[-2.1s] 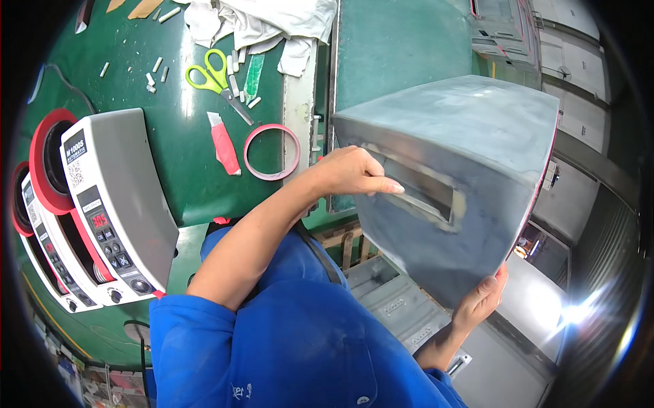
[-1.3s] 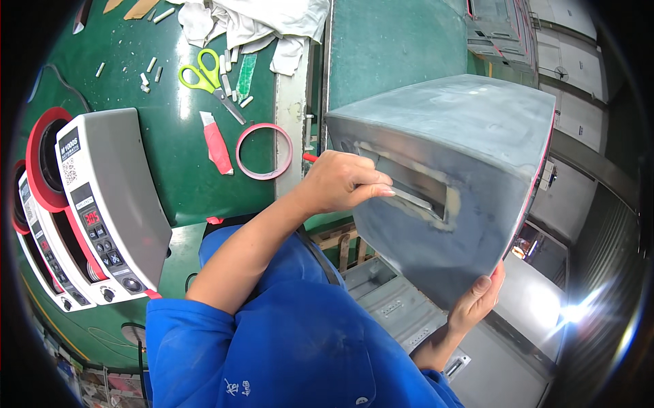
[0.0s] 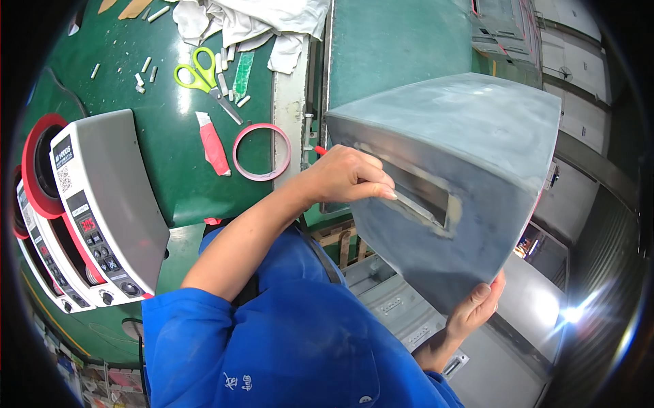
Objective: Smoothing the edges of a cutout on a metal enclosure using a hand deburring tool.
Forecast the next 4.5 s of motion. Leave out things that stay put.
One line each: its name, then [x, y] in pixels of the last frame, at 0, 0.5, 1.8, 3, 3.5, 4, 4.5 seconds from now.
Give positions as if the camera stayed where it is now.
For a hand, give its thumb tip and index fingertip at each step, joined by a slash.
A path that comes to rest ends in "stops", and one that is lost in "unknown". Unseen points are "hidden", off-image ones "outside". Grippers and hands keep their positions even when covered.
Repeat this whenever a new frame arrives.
red-handled metal deburring file: [383, 188] [389, 191] [387, 193] [401, 230] [385, 257] [375, 259] [375, 239]
gray metal enclosure with red-taped rim: [452, 184] [452, 184] [451, 185] [450, 194] [455, 203] [465, 213] [471, 224]
left hand: [389, 197]/[388, 188] [398, 201]/[397, 193] [397, 203]/[396, 194] [418, 241]/[417, 232] [406, 245]/[405, 257] [411, 237]/[411, 256] [410, 231]/[415, 197]
right hand: [490, 286]/[495, 258] [489, 285]/[497, 257] [491, 285]/[496, 256] [490, 279]/[496, 255] [487, 278]/[494, 253] [484, 272]/[491, 249] [482, 274]/[493, 251]

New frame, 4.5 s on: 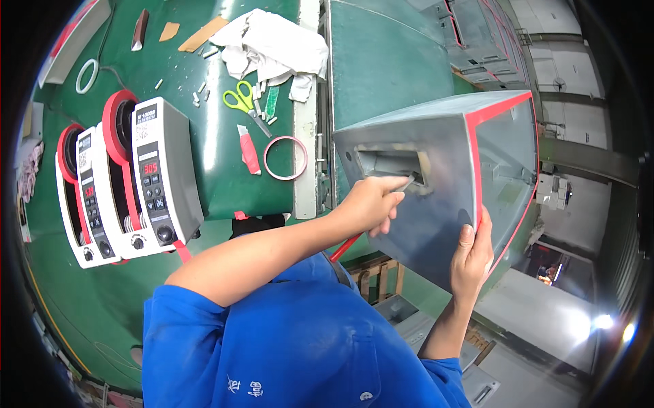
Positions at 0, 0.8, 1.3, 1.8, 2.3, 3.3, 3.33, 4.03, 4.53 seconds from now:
red-handled metal deburring file: [376, 216] [377, 213] [379, 213] [377, 212] [375, 255] [376, 225] [376, 228] [373, 215] [367, 206]
gray metal enclosure with red-taped rim: [450, 184] [451, 181] [451, 179] [452, 180] [450, 178] [452, 186] [454, 185] [461, 186] [469, 185]
left hand: [402, 202]/[405, 180] [393, 198]/[410, 182] [391, 202]/[411, 182] [383, 206]/[408, 183] [383, 248]/[415, 235] [394, 217]/[402, 183] [395, 214]/[403, 181] [400, 196]/[405, 192] [402, 188]/[399, 196]
right hand: [471, 223]/[478, 206] [465, 221]/[478, 205] [465, 220]/[476, 206] [466, 221]/[477, 205] [468, 219]/[478, 204] [461, 220]/[479, 202] [460, 220]/[479, 203] [458, 222]/[481, 203] [454, 221]/[482, 201]

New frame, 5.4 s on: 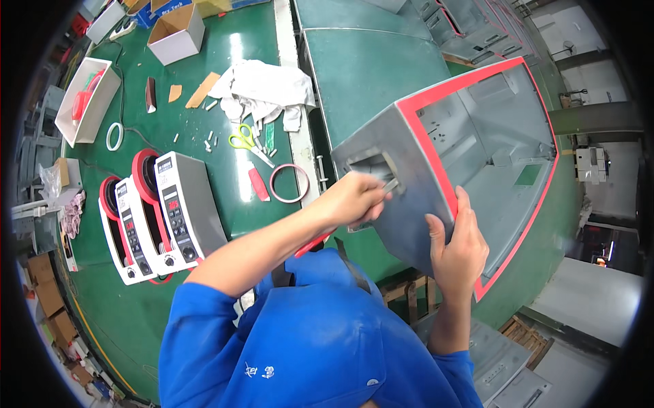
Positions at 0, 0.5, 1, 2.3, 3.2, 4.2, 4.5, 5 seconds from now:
red-handled metal deburring file: [352, 215] [347, 218] [344, 222] [335, 199] [333, 197] [336, 188] stops
left hand: [381, 196]/[386, 206] [382, 194]/[386, 205] [375, 197]/[381, 209] [368, 173]/[375, 180] [367, 176]/[376, 176] [365, 174]/[362, 189] [369, 170]/[367, 187] [366, 174]/[363, 192]

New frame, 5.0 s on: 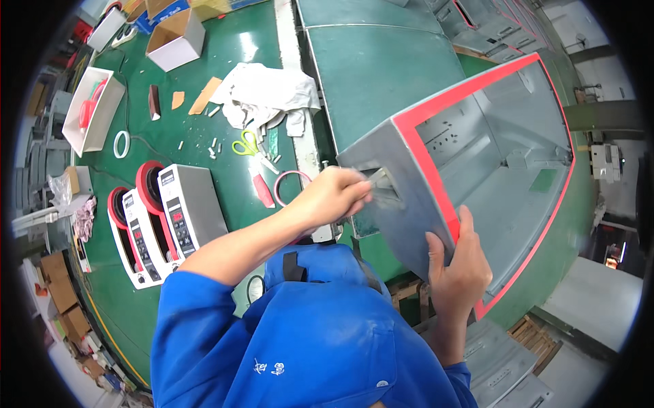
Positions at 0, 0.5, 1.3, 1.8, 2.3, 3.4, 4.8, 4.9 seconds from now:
red-handled metal deburring file: [335, 203] [337, 218] [347, 235] [347, 238] [340, 226] [335, 216] [350, 237] [351, 231]
left hand: [366, 188]/[363, 206] [365, 203]/[358, 219] [374, 220]/[368, 236] [373, 221]/[366, 239] [367, 208]/[362, 225] [360, 195]/[356, 213] [373, 222]/[368, 237] [375, 220]/[369, 235]

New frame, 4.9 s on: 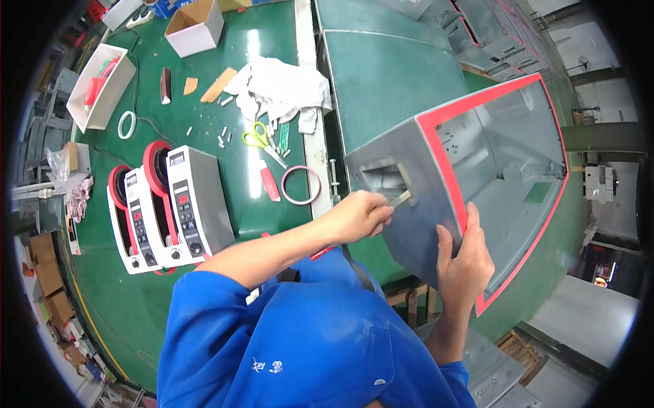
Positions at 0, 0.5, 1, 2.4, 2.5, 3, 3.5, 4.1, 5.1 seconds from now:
red-handled metal deburring file: [363, 223] [362, 224] [338, 212] [376, 196] [376, 201] [384, 210] [375, 238] [366, 234] [363, 227]
left hand: [386, 214]/[379, 228] [386, 213]/[378, 229] [335, 177]/[345, 182] [373, 176]/[389, 179] [375, 180]/[391, 184] [386, 192]/[401, 197] [387, 223]/[394, 232] [390, 217]/[392, 231] [387, 215]/[384, 232]

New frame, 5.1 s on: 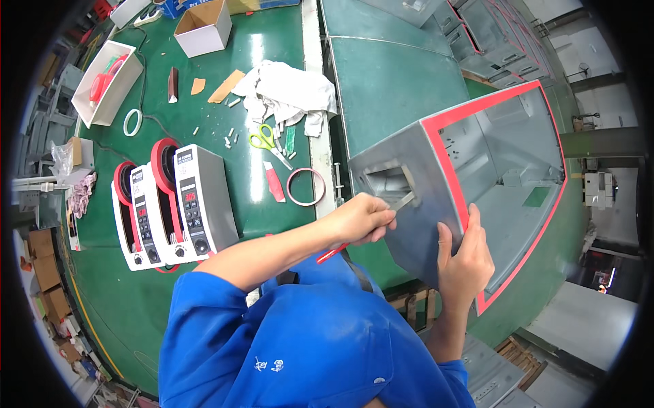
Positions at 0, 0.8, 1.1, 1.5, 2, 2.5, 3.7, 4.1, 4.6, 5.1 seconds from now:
left hand: [391, 214]/[388, 231] [392, 216]/[385, 228] [385, 218]/[375, 223] [379, 223]/[381, 217] [381, 224]/[376, 224] [376, 233]/[374, 230] [376, 230]/[376, 225] [380, 222]/[383, 216] [376, 220]/[380, 212] [395, 212]/[395, 225]

